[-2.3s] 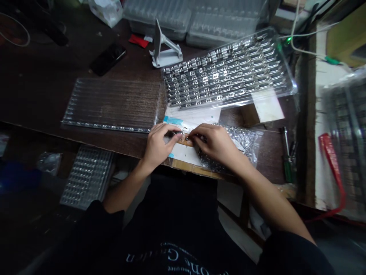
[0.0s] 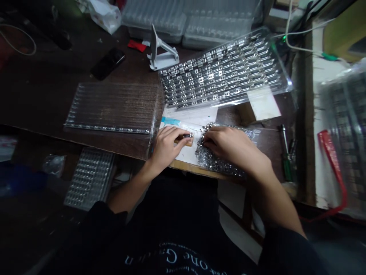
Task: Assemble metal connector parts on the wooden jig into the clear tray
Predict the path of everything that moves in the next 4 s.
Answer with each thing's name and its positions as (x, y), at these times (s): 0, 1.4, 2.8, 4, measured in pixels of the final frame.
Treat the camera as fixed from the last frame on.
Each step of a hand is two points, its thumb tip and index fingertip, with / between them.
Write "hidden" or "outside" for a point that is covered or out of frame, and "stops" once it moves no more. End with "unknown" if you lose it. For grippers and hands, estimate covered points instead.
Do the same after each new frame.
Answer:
small silver metal connector: (189, 135) (145, 126) (138, 125) (138, 125)
small silver metal connector: hidden hidden (182, 133) (174, 133)
left hand: (191, 137)/(190, 135) (142, 126)/(144, 125) (181, 135)/(183, 133) (175, 135)/(175, 132)
right hand: (209, 141)/(208, 143) (188, 140)/(181, 140) (202, 130)/(194, 132) (187, 140)/(184, 139)

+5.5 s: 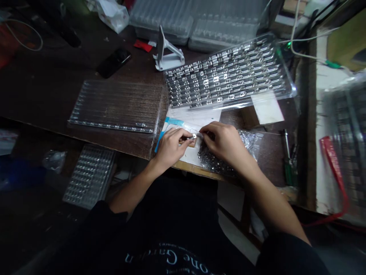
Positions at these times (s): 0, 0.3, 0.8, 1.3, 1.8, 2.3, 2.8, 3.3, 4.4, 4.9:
small silver metal connector: (193, 137) (190, 136) (154, 119) (150, 123) (145, 124) (139, 123) stops
small silver metal connector: hidden hidden hidden hidden hidden hidden (193, 103) (187, 138) (178, 132) (193, 137)
left hand: (192, 139)/(192, 138) (189, 139)/(191, 131) (151, 120)/(153, 116) (146, 122)/(148, 123) (142, 122)/(143, 123) (141, 117)/(144, 116) (193, 105)/(194, 104) (185, 138)/(186, 137) (178, 134)/(178, 131) (194, 139)/(193, 137)
right hand: (205, 133)/(199, 134) (199, 135)/(193, 135) (191, 140)/(187, 140) (190, 143)/(185, 140) (192, 142)/(186, 137) (210, 141)/(208, 144) (207, 141)/(204, 143) (210, 128)/(202, 129) (194, 137)/(191, 134) (206, 130)/(204, 130)

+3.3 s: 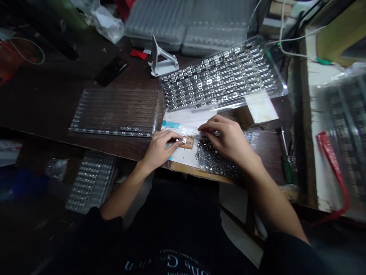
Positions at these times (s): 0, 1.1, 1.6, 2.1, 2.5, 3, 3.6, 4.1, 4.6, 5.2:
small silver metal connector: (184, 141) (175, 135) (190, 139) (190, 140) (149, 122) (147, 129) (144, 130) stops
small silver metal connector: hidden hidden hidden hidden hidden hidden hidden (198, 108) (181, 137) (183, 142)
left hand: (182, 140)/(182, 140) (175, 136)/(175, 134) (190, 141)/(190, 140) (189, 140)/(189, 140) (148, 124)/(149, 121) (143, 128)/(144, 129) (186, 112)/(190, 109) (194, 111)/(196, 108) (181, 139)/(180, 136) (183, 143)/(185, 140)
right hand: (205, 129)/(198, 131) (190, 139)/(188, 137) (202, 132)/(200, 132) (203, 131)/(197, 131) (186, 143)/(184, 142) (186, 145)/(183, 144) (203, 137)/(201, 140) (202, 135)/(201, 135) (198, 145)/(198, 146) (193, 137)/(188, 138)

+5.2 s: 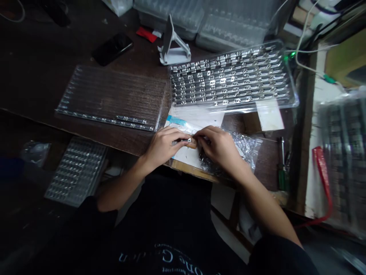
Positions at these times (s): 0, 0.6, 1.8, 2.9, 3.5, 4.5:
small silver metal connector: (188, 141) (179, 134) (197, 141) (150, 122) hidden (147, 122)
left hand: (189, 141)/(190, 139) (181, 137)/(181, 134) (195, 138)/(195, 138) (149, 119)/(151, 121) (182, 112)/(185, 111) (189, 131)/(188, 127)
right hand: (199, 137)/(194, 136) (189, 144)/(187, 142) (206, 148)/(200, 149) (190, 146)/(182, 143) (206, 145)/(202, 147) (211, 140)/(200, 140)

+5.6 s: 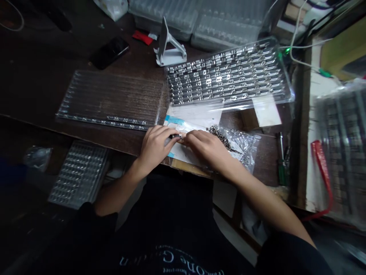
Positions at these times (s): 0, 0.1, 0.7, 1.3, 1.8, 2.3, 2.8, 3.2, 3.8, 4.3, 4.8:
small silver metal connector: (178, 135) (180, 136) (199, 138) (191, 129) (142, 112) (148, 123) stops
small silver metal connector: hidden hidden hidden hidden hidden hidden (233, 97) (235, 103) (190, 138) (185, 134) (180, 131)
left hand: (180, 138)/(179, 134) (178, 139)/(179, 135) (195, 139)/(194, 138) (186, 131)/(186, 129) (142, 115)/(142, 112) (144, 119)/(143, 120) (223, 101)/(225, 98) (220, 102)/(225, 101) (189, 140)/(187, 138) (185, 136)/(184, 134) (180, 134)/(181, 131)
right hand: (188, 142)/(185, 145) (188, 144)/(183, 144) (201, 143)/(201, 144) (201, 134)/(193, 133) (191, 143)/(184, 141) (204, 145)/(202, 143) (207, 141)/(203, 144) (215, 132)/(206, 132) (209, 132)/(200, 131) (196, 136)/(189, 136) (195, 142)/(191, 138)

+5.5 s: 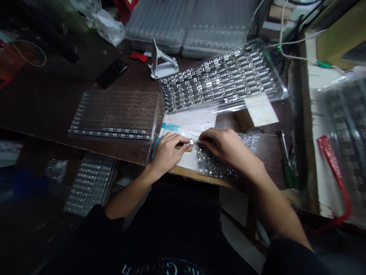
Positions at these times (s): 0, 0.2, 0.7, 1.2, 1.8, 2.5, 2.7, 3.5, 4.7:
small silver metal connector: (190, 142) (190, 143) (144, 124) (138, 127) (139, 131) stops
small silver metal connector: hidden hidden hidden hidden hidden hidden (221, 101) (182, 144) (189, 142)
left hand: (190, 144)/(189, 144) (185, 141)/(186, 140) (141, 125)/(143, 123) (137, 127)/(139, 128) (136, 128)/(138, 128) (230, 96)/(229, 96) (217, 103)/(221, 101) (181, 144)/(182, 144) (188, 144)/(188, 142)
right hand: (203, 141)/(199, 143) (199, 136)/(193, 137) (183, 150)/(177, 149) (200, 138)/(192, 136) (202, 146)/(201, 149) (199, 143)/(196, 145) (202, 141)/(195, 142) (195, 140)/(190, 140) (201, 145)/(201, 148)

